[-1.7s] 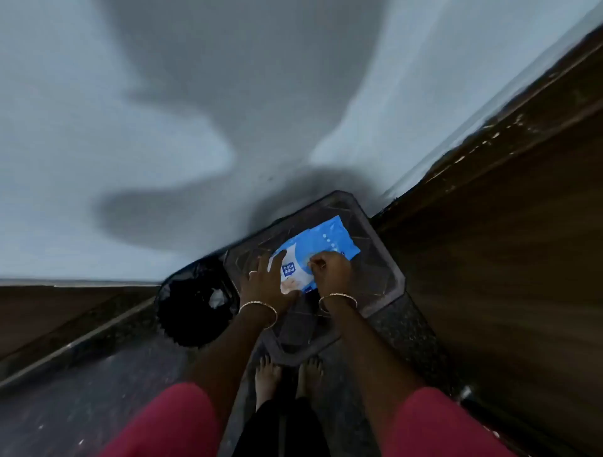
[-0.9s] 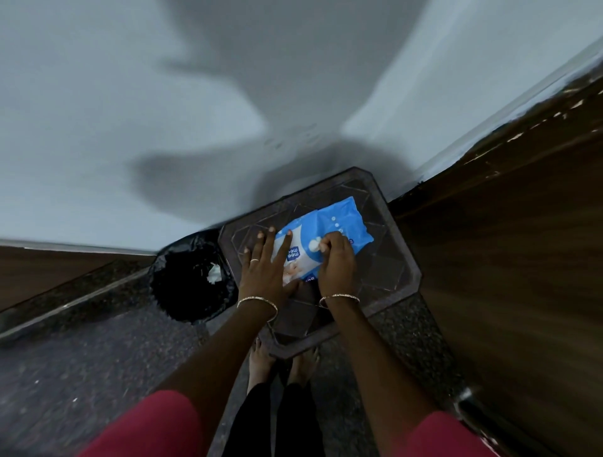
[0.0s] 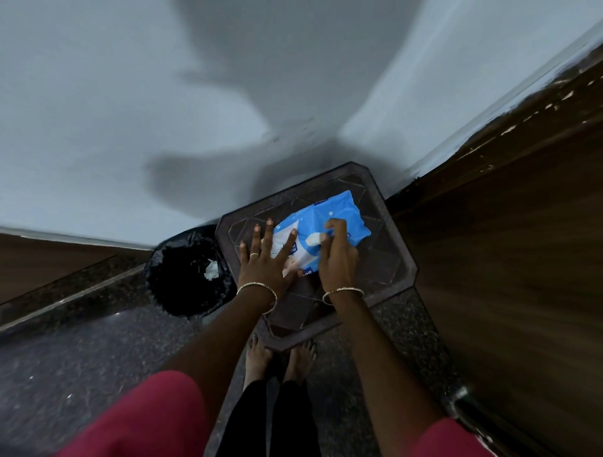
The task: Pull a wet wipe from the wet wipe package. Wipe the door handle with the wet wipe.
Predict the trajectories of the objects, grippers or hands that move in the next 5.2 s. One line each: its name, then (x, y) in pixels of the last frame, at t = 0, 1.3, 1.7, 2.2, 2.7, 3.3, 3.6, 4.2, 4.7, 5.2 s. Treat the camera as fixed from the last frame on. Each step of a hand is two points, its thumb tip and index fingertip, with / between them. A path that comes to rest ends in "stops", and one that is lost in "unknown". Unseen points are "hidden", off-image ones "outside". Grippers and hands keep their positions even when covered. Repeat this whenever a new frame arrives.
white wet wipe: hidden (319, 248) (328, 240) (355, 233) (419, 259) hidden hidden hidden outside outside
blue wet wipe package: (317, 234) (314, 237) (314, 241) (312, 241) (335, 239) stops
left hand: (302, 268)/(290, 228) (304, 272)/(301, 235) (304, 275)/(302, 239) (305, 277)/(304, 237) (357, 254)/(363, 262) unknown
right hand: (324, 235)/(328, 225) (308, 259)/(317, 243) (340, 236)/(344, 237) (397, 227)/(395, 226) (458, 268)/(472, 248) unknown

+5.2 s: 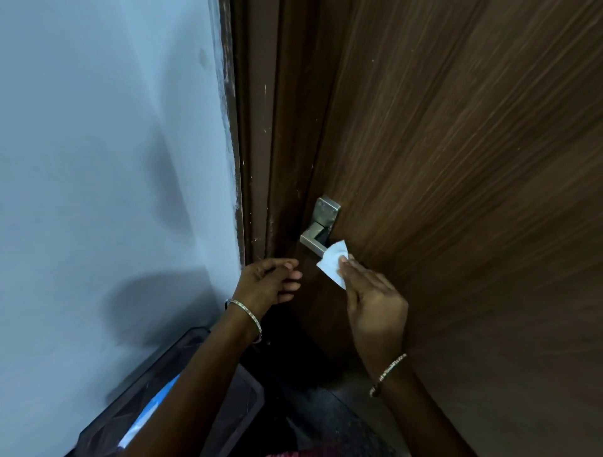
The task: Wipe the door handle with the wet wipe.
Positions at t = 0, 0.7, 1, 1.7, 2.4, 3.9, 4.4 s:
white wet wipe: (334, 262) (344, 287) (329, 253) (317, 252) (315, 240) (330, 249) (329, 234)
left hand: (289, 263)/(297, 263) (290, 262)/(299, 260) (288, 261)/(297, 260) (292, 262)/(301, 261) (303, 262)/(310, 244) (323, 218)/(314, 221) (315, 218)/(313, 231)
right hand: (348, 277)/(345, 259) (345, 261)/(341, 261) (324, 250)/(316, 244) (332, 264)/(326, 248) (319, 266)/(317, 250) (370, 271)/(350, 270) (358, 268)/(347, 270)

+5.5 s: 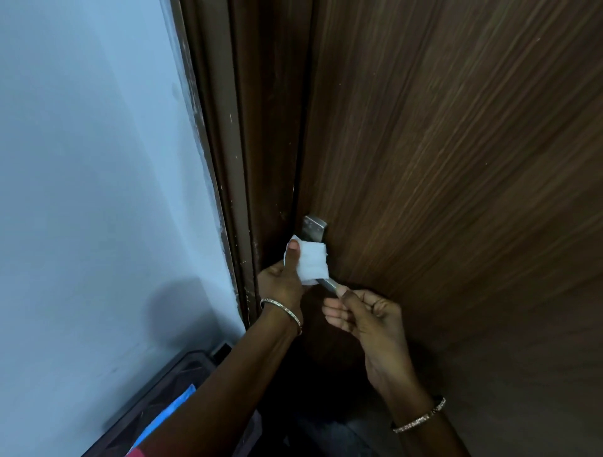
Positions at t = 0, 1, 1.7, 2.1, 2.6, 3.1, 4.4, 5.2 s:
white wet wipe: (309, 261) (306, 255) (318, 225) (311, 240) (308, 243) (293, 259) (334, 292) (332, 305)
left hand: (296, 243)/(305, 258) (292, 236)/(298, 260) (325, 236)/(299, 211) (307, 233)/(298, 223) (300, 235)/(296, 239) (285, 254)/(286, 260) (262, 280)/(291, 247) (260, 277)/(291, 247)
right hand: (341, 289)/(332, 293) (341, 288)/(333, 296) (344, 293)/(331, 301) (340, 288)/(332, 293) (342, 288)/(333, 291) (356, 303)/(348, 315) (336, 304)/(327, 278) (338, 306)/(332, 297)

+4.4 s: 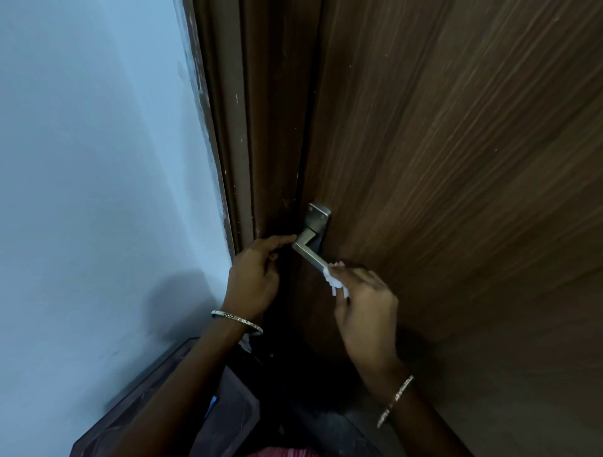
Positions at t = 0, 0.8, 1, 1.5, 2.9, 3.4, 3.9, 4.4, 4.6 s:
white wet wipe: (334, 280) (332, 293) (311, 265) (330, 281) (348, 284) (334, 293) (329, 303) (326, 275) (335, 276)
left hand: (264, 266)/(293, 235) (261, 264)/(293, 234) (270, 259)/(296, 233) (267, 266)/(297, 233) (270, 259)/(300, 235) (268, 261)/(300, 234) (328, 294)/(320, 272) (323, 270)/(316, 260) (336, 281)/(329, 269)
right hand: (337, 292)/(328, 266) (338, 295)/(332, 286) (307, 277)/(294, 262) (333, 287)/(326, 272) (345, 286)/(347, 271) (345, 285)/(344, 275) (337, 306)/(328, 291) (358, 271)/(344, 268) (361, 266)/(343, 268)

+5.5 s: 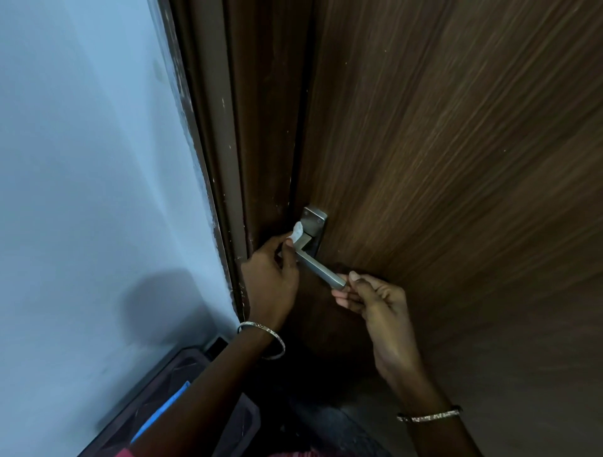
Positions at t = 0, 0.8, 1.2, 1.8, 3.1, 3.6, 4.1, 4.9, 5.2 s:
white wet wipe: (297, 232) (293, 230) (302, 210) (298, 265) (301, 252) (305, 253) (292, 257) (336, 252) (328, 232)
left hand: (286, 238)/(291, 230) (284, 240)/(297, 256) (288, 222)/(298, 206) (273, 236)/(302, 242) (284, 261)/(290, 249) (300, 259)/(297, 250) (299, 267)/(300, 260) (323, 275)/(328, 261) (308, 275)/(322, 254)
right hand: (355, 276)/(338, 274) (351, 276)/(336, 276) (351, 278)/(335, 277) (351, 278)/(336, 277) (337, 287)/(333, 287) (336, 281)/(335, 282) (338, 281)/(335, 282) (344, 260)/(323, 261) (317, 245)/(319, 230)

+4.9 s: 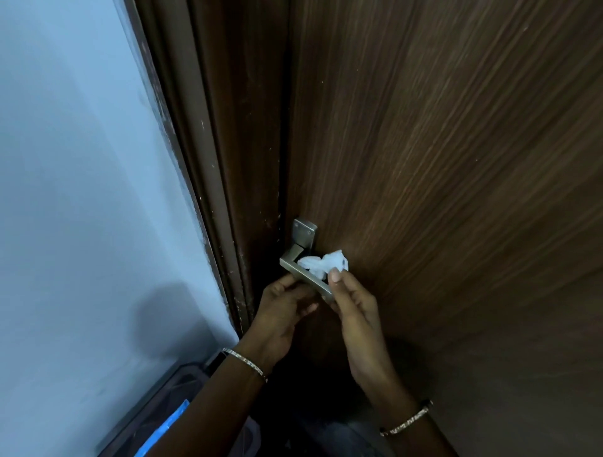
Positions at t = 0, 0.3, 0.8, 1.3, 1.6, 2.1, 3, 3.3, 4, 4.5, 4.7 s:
white wet wipe: (325, 264) (317, 244) (314, 261) (309, 261) (311, 258) (311, 260) (288, 267) (318, 273) (288, 264) (318, 282) (298, 280)
left hand: (316, 287)/(321, 273) (299, 288)/(314, 266) (296, 300)/(304, 275) (295, 301)/(305, 275) (296, 301)/(306, 276) (295, 306)/(311, 274) (296, 289)/(305, 278) (286, 280)/(296, 277) (274, 274)/(279, 251) (310, 290)/(313, 267) (283, 280)/(286, 268)
right hand: (334, 272)/(313, 274) (306, 258)/(308, 243) (337, 243)/(305, 261) (335, 246)/(306, 253) (336, 241)/(307, 249) (338, 247)/(306, 257) (306, 271)/(286, 272) (320, 280)/(316, 278) (297, 283)/(292, 273) (307, 292)/(305, 281) (320, 307)/(329, 270)

